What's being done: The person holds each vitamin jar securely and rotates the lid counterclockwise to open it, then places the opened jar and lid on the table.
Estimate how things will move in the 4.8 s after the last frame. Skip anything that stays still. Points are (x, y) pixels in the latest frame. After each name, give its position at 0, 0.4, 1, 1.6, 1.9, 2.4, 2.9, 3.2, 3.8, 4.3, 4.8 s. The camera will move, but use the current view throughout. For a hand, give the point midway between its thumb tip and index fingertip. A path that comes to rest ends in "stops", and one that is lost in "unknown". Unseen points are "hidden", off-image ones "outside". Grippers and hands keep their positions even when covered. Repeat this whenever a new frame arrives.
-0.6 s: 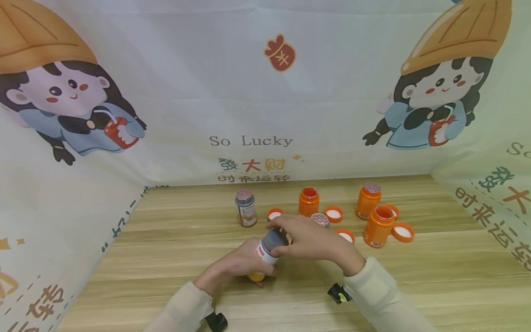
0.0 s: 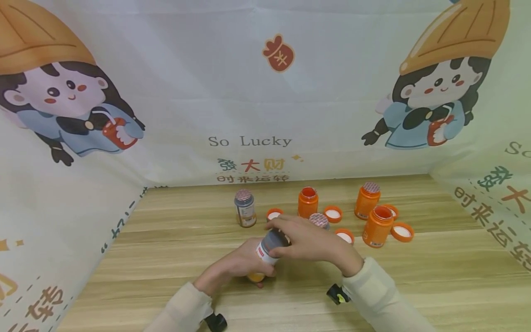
gray vitamin jar with white and yellow label: (263, 260) (263, 260) (263, 260) (263, 260) (263, 260) (264, 260) (262, 260) (261, 258) (245, 238) stops
gray jar lid with orange and white inside: (275, 241) (275, 241) (276, 241) (277, 241) (276, 241) (276, 242) (277, 241) (280, 233) (285, 226) (293, 219) (286, 219)
left hand: (269, 259) (270, 259) (270, 259) (271, 259) (271, 259) (270, 259) (270, 260) (268, 258) (250, 231) (247, 226) (248, 228)
right hand: (261, 235) (262, 234) (261, 233) (263, 235) (262, 235) (262, 235) (264, 238) (267, 232) (271, 225) (278, 214) (274, 215)

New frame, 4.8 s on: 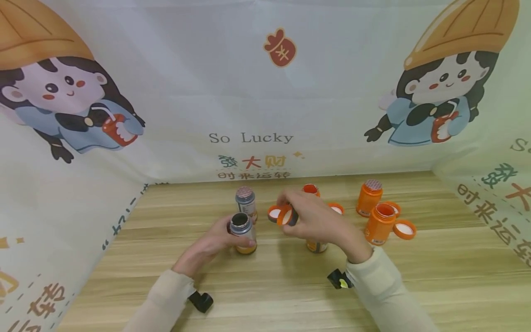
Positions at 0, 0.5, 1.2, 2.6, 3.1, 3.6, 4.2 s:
gray jar lid with orange and white inside: (287, 217) (277, 218) (269, 231) (270, 241) stops
right hand: (275, 213) (263, 213) (259, 224) (259, 231) (273, 209) (278, 204) (281, 201)

